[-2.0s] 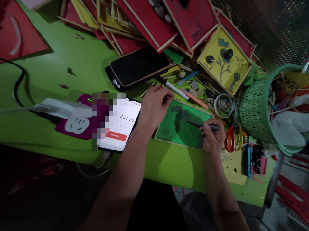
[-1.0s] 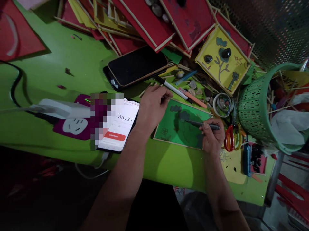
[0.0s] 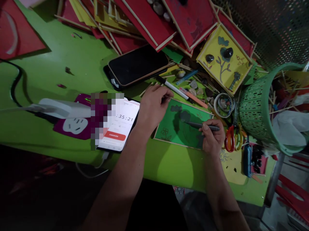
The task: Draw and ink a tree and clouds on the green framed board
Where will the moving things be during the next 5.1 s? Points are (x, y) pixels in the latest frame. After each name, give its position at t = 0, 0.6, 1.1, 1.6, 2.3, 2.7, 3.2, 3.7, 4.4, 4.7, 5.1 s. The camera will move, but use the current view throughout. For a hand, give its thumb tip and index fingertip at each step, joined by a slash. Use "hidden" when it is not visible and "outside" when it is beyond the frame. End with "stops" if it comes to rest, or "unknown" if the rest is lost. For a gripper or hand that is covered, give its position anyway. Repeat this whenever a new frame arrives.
gray marker pen: (202, 126) (202, 125) (202, 125) (202, 126) (203, 125) (204, 125) (205, 126) (201, 131) (197, 130) stops
right hand: (203, 124)/(205, 125) (202, 125)/(204, 125) (202, 125)/(204, 125) (204, 124)/(206, 125) (204, 124)/(207, 124) (206, 124)/(208, 125) (207, 124)/(209, 125) (203, 130)/(204, 130) (196, 130)/(198, 129) stops

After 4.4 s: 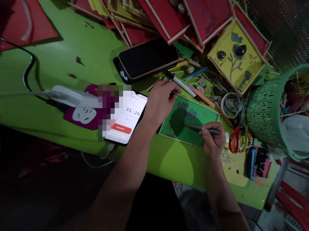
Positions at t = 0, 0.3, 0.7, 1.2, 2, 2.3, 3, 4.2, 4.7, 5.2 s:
left hand: (172, 95)/(179, 95) (172, 95)/(179, 94) (172, 95)/(179, 95) (160, 127)/(168, 126) (158, 138)/(167, 135) stops

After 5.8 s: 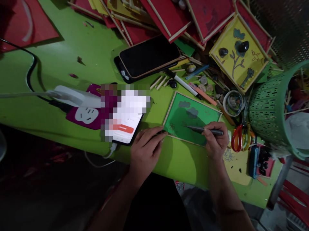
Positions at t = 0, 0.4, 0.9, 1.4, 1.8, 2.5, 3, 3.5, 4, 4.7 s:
gray marker pen: (205, 130) (203, 130) (206, 131) (223, 129) (217, 131) (215, 131) (215, 131) (216, 131) stops
right hand: (204, 129)/(206, 130) (203, 130)/(204, 130) (204, 131)/(206, 131) (225, 128)/(227, 129) (220, 131)/(221, 131) (216, 131)/(217, 130) (216, 131)/(218, 131) (217, 131)/(219, 130) (217, 131)/(219, 131) (220, 131)/(220, 132)

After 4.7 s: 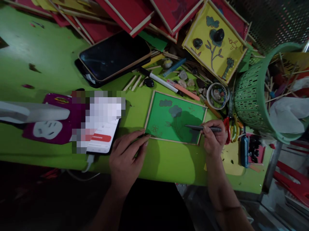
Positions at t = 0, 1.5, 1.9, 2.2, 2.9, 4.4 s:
gray marker pen: (203, 128) (208, 129) (182, 131) (175, 131) (177, 131) (178, 131)
right hand: (205, 127)/(206, 127) (209, 127)/(212, 127) (182, 132)/(186, 129) (175, 132)/(178, 130) stops

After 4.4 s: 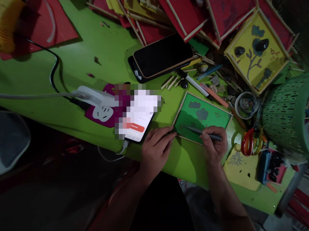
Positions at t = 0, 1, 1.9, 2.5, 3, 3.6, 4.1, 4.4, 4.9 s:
right hand: (202, 134)/(205, 133) (201, 135)/(203, 133) (199, 134)/(202, 133) (198, 135)/(201, 133) (199, 135)/(202, 133) (200, 135)/(202, 133) (198, 137)/(200, 135) stops

